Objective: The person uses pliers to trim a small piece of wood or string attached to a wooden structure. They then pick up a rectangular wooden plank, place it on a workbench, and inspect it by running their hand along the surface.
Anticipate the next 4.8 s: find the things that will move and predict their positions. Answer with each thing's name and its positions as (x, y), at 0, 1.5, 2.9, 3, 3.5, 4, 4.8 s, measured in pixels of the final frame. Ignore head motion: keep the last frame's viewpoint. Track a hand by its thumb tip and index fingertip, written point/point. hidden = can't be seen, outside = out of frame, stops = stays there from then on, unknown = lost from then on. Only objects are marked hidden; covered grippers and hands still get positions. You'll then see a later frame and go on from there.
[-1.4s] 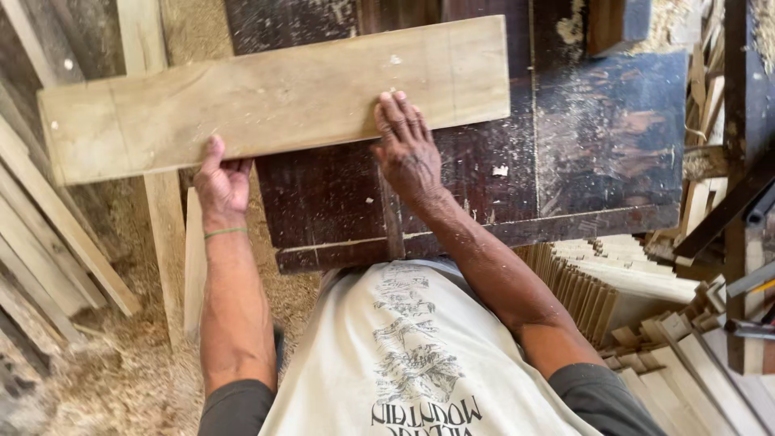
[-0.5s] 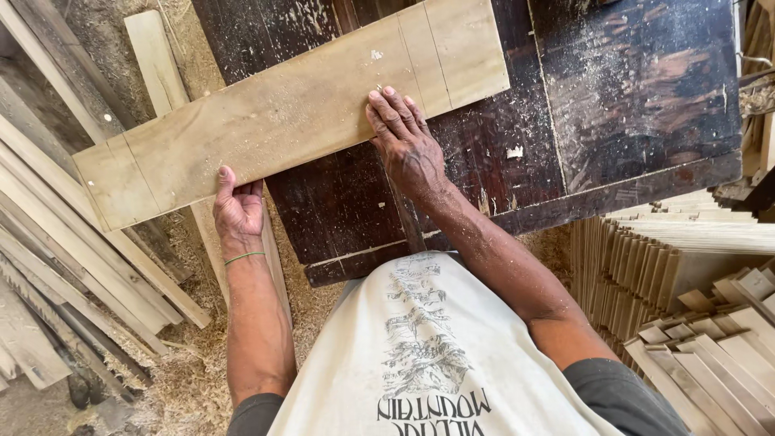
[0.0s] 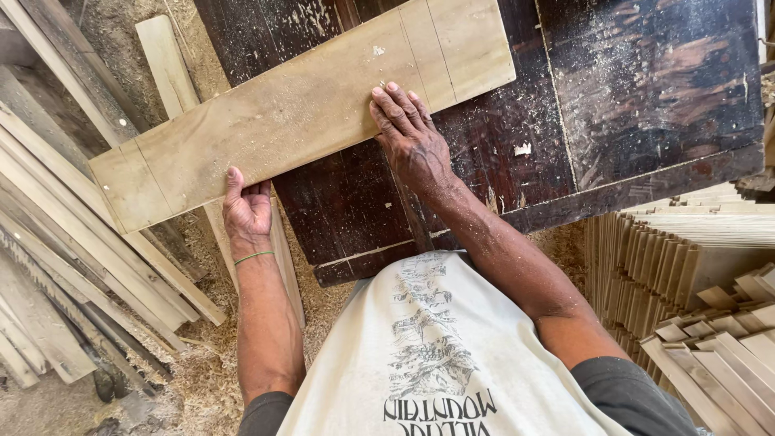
long wooden plank: (305, 111) (307, 95) (310, 84) (309, 83) (309, 80) (308, 76) (303, 69)
left hand: (231, 172)/(232, 164) (227, 162)/(229, 155) (222, 152)/(225, 146) (221, 150)/(223, 144) (218, 146)/(223, 140) (216, 142)/(222, 137) (212, 134)/(218, 130)
right hand: (378, 136)/(373, 101) (374, 125)/(368, 87) (369, 115)/(364, 76) (368, 114)/(363, 75) (366, 110)/(362, 71) (364, 104)/(360, 65) (361, 99)/(356, 57)

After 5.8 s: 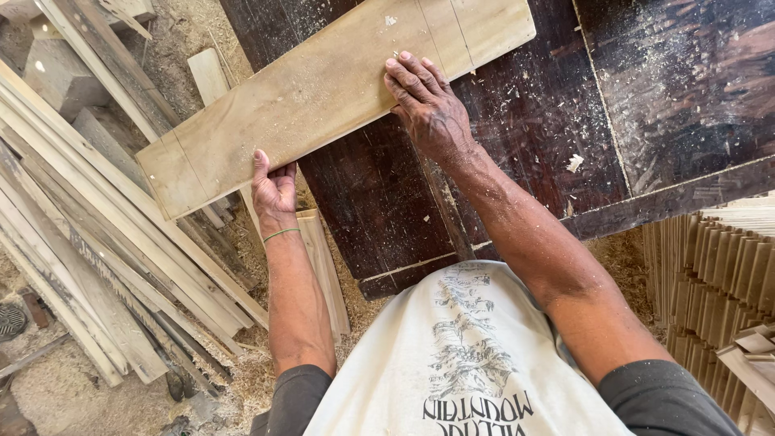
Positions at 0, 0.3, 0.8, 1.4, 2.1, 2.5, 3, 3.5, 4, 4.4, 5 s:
long wooden plank: (335, 87) (348, 111) (358, 133) (343, 117) (340, 101) (336, 92) (334, 86) (337, 79) (340, 84) (337, 79) (344, 80)
left hand: (258, 154)/(262, 148) (269, 173)/(273, 163) (278, 199)/(281, 186) (270, 179)/(272, 169) (264, 166)/(269, 158) (260, 156)/(265, 148) stops
right hand: (395, 109)/(389, 72) (412, 133)/(404, 104) (387, 148)/(403, 110) (374, 91)/(386, 56) (368, 73)/(379, 40) (363, 59)/(373, 25) (360, 52)/(369, 20) stops

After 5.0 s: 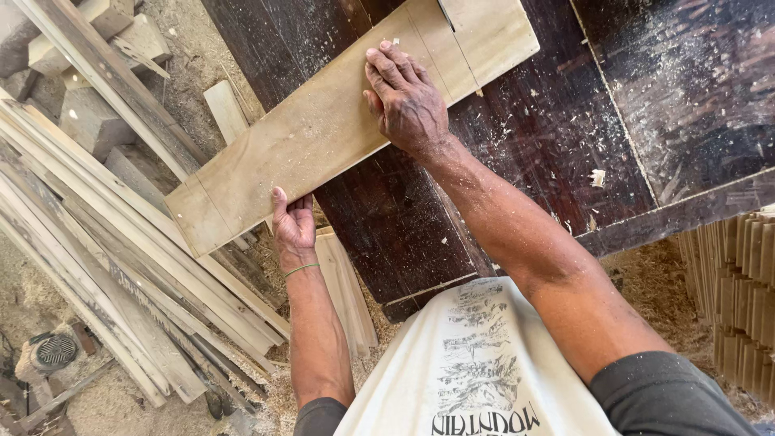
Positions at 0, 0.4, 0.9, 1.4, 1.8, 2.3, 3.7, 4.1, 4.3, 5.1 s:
long wooden plank: (351, 116) (352, 115) (347, 109) (347, 105) (347, 106) (344, 102) (333, 97) (322, 95) (317, 98) (315, 92)
left hand: (275, 190)/(279, 181) (274, 188)/(279, 179) (271, 184)/(276, 175) (269, 181)/(274, 173) (271, 185)/(275, 176) (268, 180)/(273, 172) (261, 170)/(266, 164) (260, 168)/(266, 161) (258, 167)/(265, 160) (255, 161)/(261, 155)
right hand: (368, 91)/(371, 60) (368, 88)/(369, 58) (362, 81)/(366, 52) (361, 76)/(365, 48) (364, 81)/(365, 52) (359, 74)/(362, 46) (350, 61)/(354, 34) (350, 57)/(353, 30) (349, 55)/(353, 29) (345, 49)/(349, 22)

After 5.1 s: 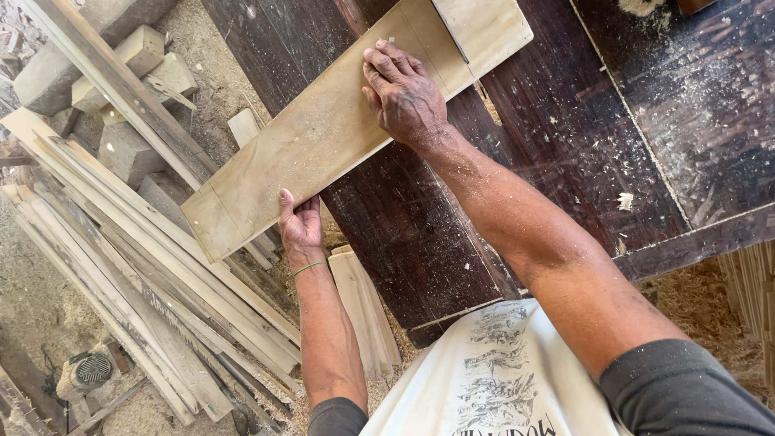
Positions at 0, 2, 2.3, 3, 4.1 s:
long wooden plank: (337, 127) (367, 248) (360, 251) (352, 253) (362, 253)
small wooden offcut block: hidden (522, 63) (537, 101) (593, 240) hidden
left hand: (281, 193)/(286, 186) (341, 301)/(341, 287) (339, 299)/(337, 286) (313, 293)/(315, 292) (329, 300)/(329, 282)

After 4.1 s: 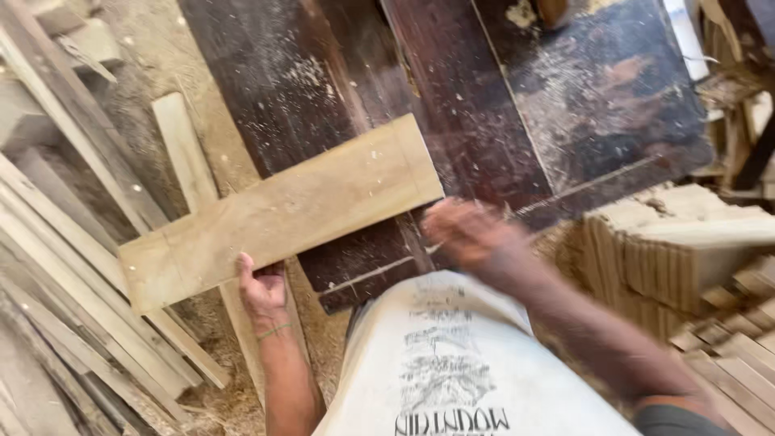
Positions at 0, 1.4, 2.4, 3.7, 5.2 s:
long wooden plank: (286, 214) (288, 120) (285, 108) (238, 192) (296, 222)
left hand: (244, 256)/(248, 242) (225, 187)/(235, 179) (218, 172)/(228, 169) (159, 214)/(184, 190) (260, 289)/(263, 286)
right hand: (463, 228)/(439, 207) (361, 134)/(345, 105) (350, 115)/(337, 86) (294, 211)/(307, 159) (383, 243)/(376, 203)

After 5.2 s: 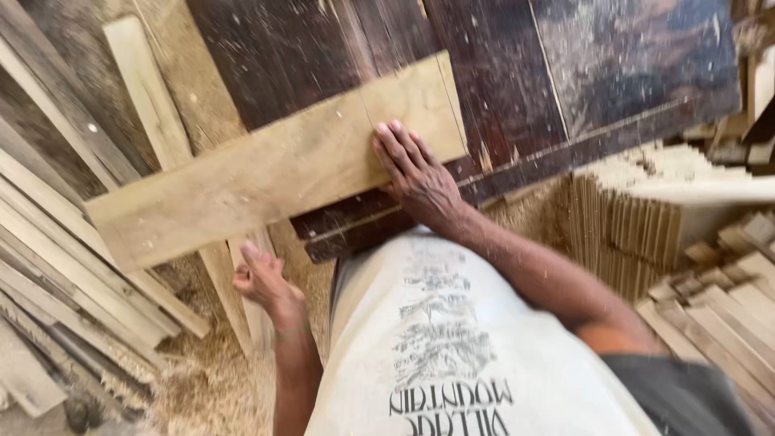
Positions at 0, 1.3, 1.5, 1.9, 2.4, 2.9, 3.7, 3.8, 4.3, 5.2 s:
long wooden plank: (281, 162) (245, 101) (244, 95) (246, 89) (245, 83) (247, 75) (250, 64) (250, 61) (249, 55) (262, 44)
left hand: (236, 238)/(240, 236) (209, 150)/(215, 148) (209, 146)/(213, 145) (206, 143)/(212, 143) (204, 137)/(208, 137) (201, 133)/(206, 131) (196, 125)/(201, 124) (195, 123)/(201, 122) (190, 119)/(197, 118) (194, 118)/(199, 113)
right hand: (378, 194)/(375, 145) (347, 121)/(354, 56) (345, 116)/(352, 52) (344, 111)/(350, 47) (341, 107)/(347, 39) (340, 102)/(344, 32) (338, 91)/(339, 21) (337, 90)/(338, 19) (333, 84)/(334, 11) (336, 82)/(338, 5)

